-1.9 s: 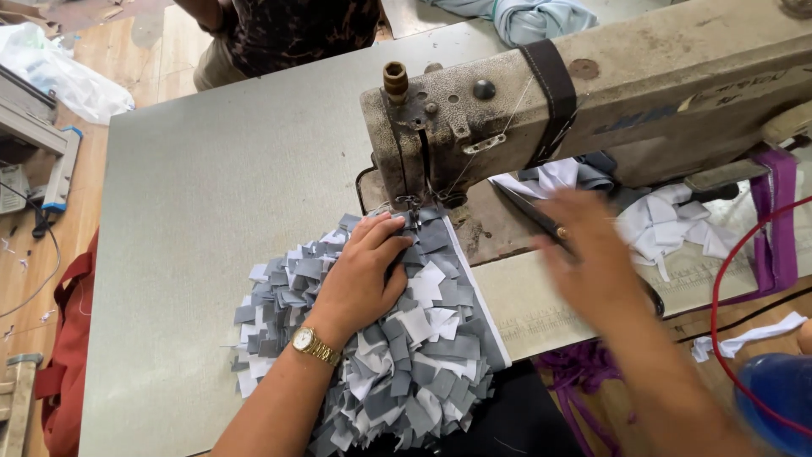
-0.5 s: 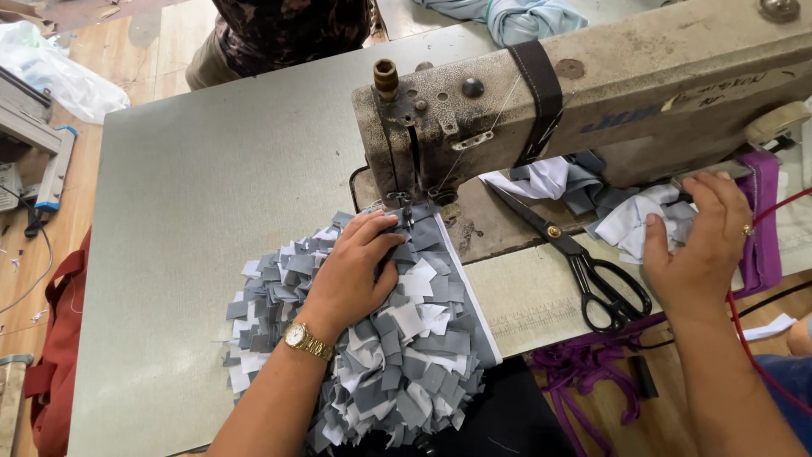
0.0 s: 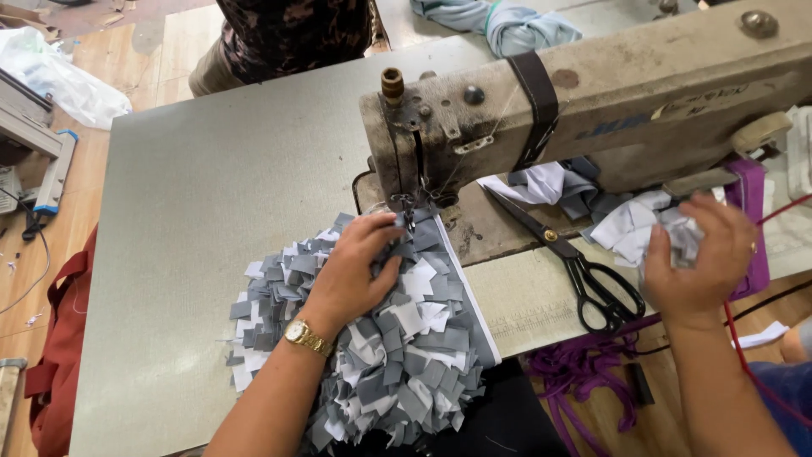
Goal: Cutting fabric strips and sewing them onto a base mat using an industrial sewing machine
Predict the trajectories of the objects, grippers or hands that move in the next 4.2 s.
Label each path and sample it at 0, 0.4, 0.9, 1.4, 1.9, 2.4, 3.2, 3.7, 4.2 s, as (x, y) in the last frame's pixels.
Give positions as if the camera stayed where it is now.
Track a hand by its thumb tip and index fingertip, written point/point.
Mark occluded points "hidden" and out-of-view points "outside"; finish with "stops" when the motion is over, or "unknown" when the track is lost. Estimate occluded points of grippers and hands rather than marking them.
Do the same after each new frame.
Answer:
large black tailor's scissors: (574, 260) (561, 247) (531, 241) (491, 226) (492, 224) (552, 262) (563, 268) (570, 280) (562, 264)
bunch of white and grey strips: (546, 184) (546, 184) (546, 184) (546, 184) (546, 184) (546, 184) (568, 190) (561, 185) (560, 206)
left hand: (399, 257)/(405, 233) (395, 209)/(388, 204) (393, 195)/(390, 199) (389, 193)/(388, 197) (379, 186)/(384, 191) (399, 239)/(399, 253) (565, 199)/(566, 188) (594, 203)/(599, 205) (542, 291)/(539, 270)
right hand: (665, 223)/(685, 209) (603, 319)/(604, 283) (589, 313)/(593, 290) (546, 279)/(544, 255) (545, 269)/(539, 253) (581, 322)/(583, 310) (592, 325)/(592, 294) (589, 324)/(589, 294) (615, 275)/(618, 252)

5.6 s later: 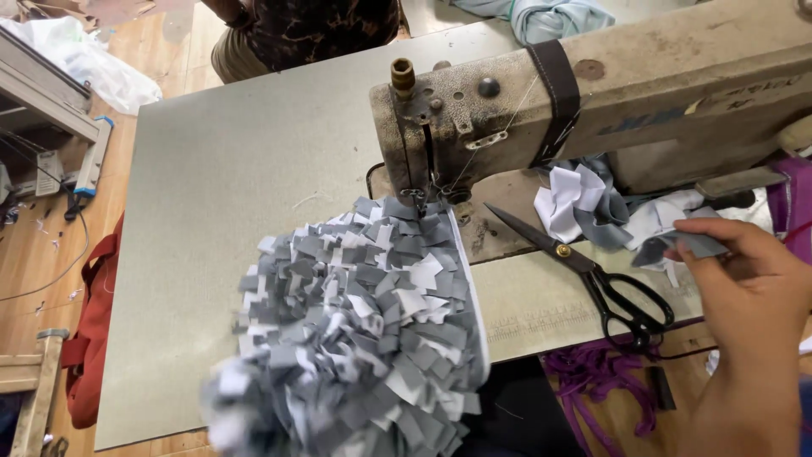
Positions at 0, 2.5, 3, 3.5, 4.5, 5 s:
large black tailor's scissors: (577, 261) (577, 261) (577, 261) (577, 261) (571, 328) (574, 378)
grey and white shaggy mat: (355, 336) (238, 264) stops
grey fabric strip: (679, 245) (410, 317) (409, 312) (381, 306) (431, 332) (443, 312)
left hand: outside/(217, 414) (398, 323)/(396, 322) (390, 316)/(398, 297) (361, 296)/(361, 305) (452, 279)/(457, 258) (416, 344)/(408, 322)

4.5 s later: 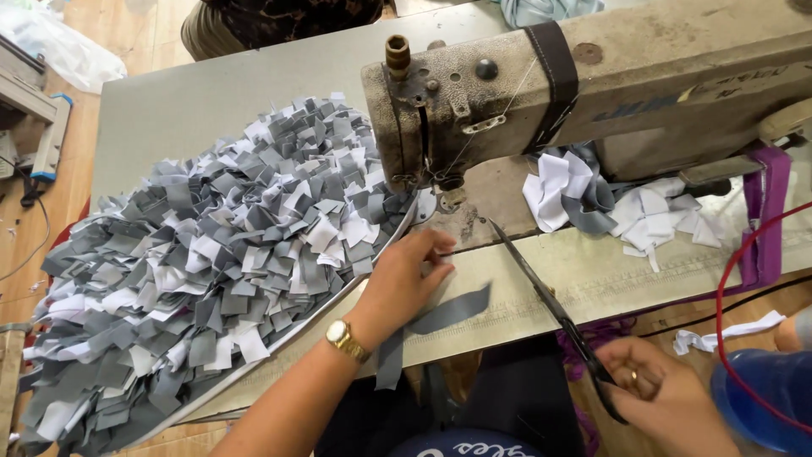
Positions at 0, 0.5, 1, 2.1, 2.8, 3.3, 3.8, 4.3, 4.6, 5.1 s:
large black tailor's scissors: (558, 315) (560, 360) hidden (511, 375) (539, 385) (519, 388) (507, 385) (543, 374) (606, 321) (656, 303)
grey fabric strip: (425, 322) (437, 301) (438, 305) (424, 306) (432, 311) (425, 318) (424, 321) (423, 306) (463, 280) hidden
short grey fabric piece: hidden hidden hidden hidden (499, 255) (499, 255) (499, 255) (499, 255) (500, 257) (493, 238)
bunch of white and grey strips: (567, 190) (567, 190) (567, 190) (567, 190) (567, 190) (567, 190) (567, 190) (567, 190) (567, 190) (556, 172)
left hand: (446, 269)/(450, 248) (410, 334)/(401, 313) (404, 325)/(398, 294) (384, 340)/(394, 318) (421, 357)/(436, 288) (419, 358)/(446, 277) (415, 363)/(446, 282) (421, 320)/(432, 294) (468, 281)/(464, 273) (583, 220)/(598, 216)
right hand: (601, 389)/(601, 366) (615, 439)/(619, 423) unknown

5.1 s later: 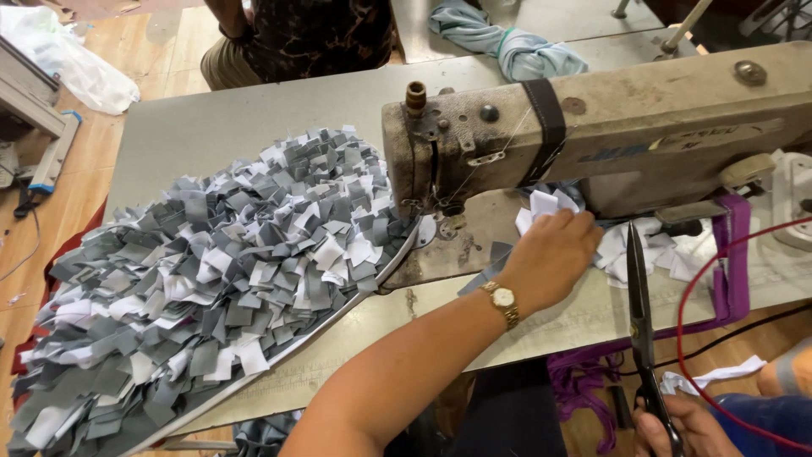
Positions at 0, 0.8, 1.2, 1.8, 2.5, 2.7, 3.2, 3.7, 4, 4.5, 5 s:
large black tailor's scissors: (641, 333) (594, 329) (566, 328) (548, 350) (471, 393) (492, 366) (528, 362) (479, 391) (475, 387) (442, 400) (462, 393)
long grey fabric strip: hidden (523, 307) (341, 329) (321, 310) (368, 315) (379, 308) (391, 287) (386, 310) (387, 313) (382, 318) (335, 346)
left hand: (572, 251)/(586, 248) (516, 309)/(532, 294) (326, 346)/(333, 337) (329, 304)/(333, 293) (369, 317)/(363, 277) (352, 313)/(363, 290) (355, 312)/(383, 286) (301, 367)/(341, 357) (304, 377)/(351, 357) (304, 380)/(348, 355) (326, 354)/(335, 345)
right hand: (643, 415)/(642, 400) (612, 406)/(614, 385) (587, 394)/(588, 377) (578, 416)/(582, 400) (510, 452)/(510, 436) (528, 425)/(531, 407) (570, 445)/(572, 417) outside/(521, 446) outside/(515, 452) (476, 456)/(480, 445) outside/(502, 443)

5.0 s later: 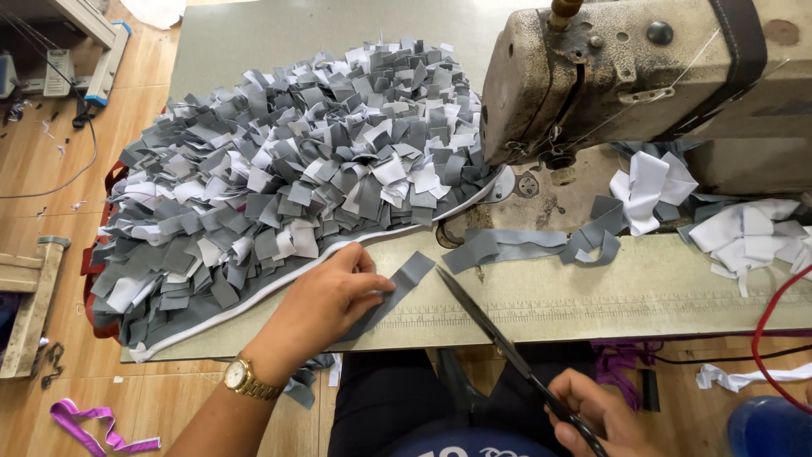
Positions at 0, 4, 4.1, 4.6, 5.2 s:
large black tailor's scissors: (514, 358) (599, 335) (599, 337) (584, 337) (503, 337)
grey fabric strip: hidden (557, 227) (535, 238) (434, 266) (390, 272)
left hand: (381, 300)/(391, 291) (539, 239)/(553, 233) (538, 247)/(547, 235) (394, 273)/(424, 251) (343, 321)/(334, 287)
right hand: (557, 429)/(550, 413) (634, 432)/(627, 413) (634, 432)/(626, 414) (621, 432)/(616, 411) (535, 399)/(543, 397)

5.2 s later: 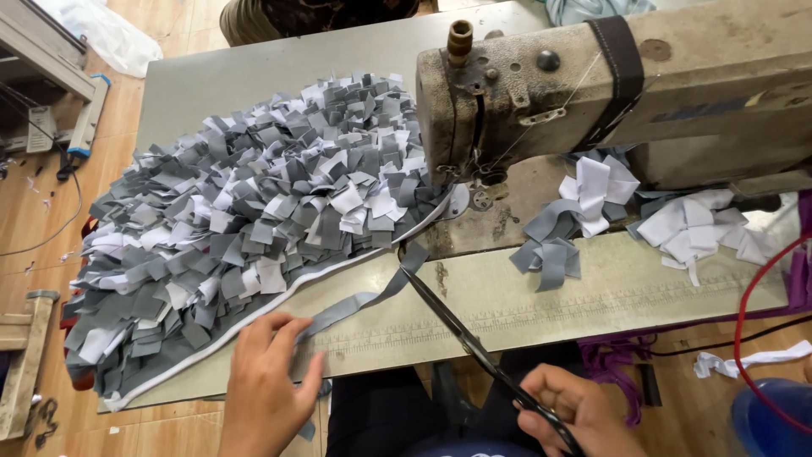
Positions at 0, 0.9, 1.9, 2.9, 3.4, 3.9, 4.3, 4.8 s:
large black tailor's scissors: (480, 353) (528, 350) (491, 367) (491, 380) (478, 375) (576, 348) (643, 332) (680, 331)
grey fabric strip: (362, 301) (399, 312) (409, 308) (413, 304) (383, 329) (459, 276) (451, 281) (449, 273)
short grey fabric piece: hidden hidden hidden (481, 249) (481, 249) (486, 243) (468, 249) (459, 249)
left hand: (319, 354)/(307, 321) (343, 340)/(331, 320) (338, 353)/(344, 325) (371, 359)/(368, 345) (364, 354)/(359, 349) (469, 300)/(469, 293) (549, 275)/(566, 246) (572, 221)/(582, 221)
right hand: (515, 412)/(523, 410) (567, 432)/(566, 421) (532, 439)/(534, 427) (542, 445)/(536, 443) (519, 441)/(526, 434) (622, 449)/(623, 414) (668, 423)/(658, 410) (696, 413)/(676, 401)

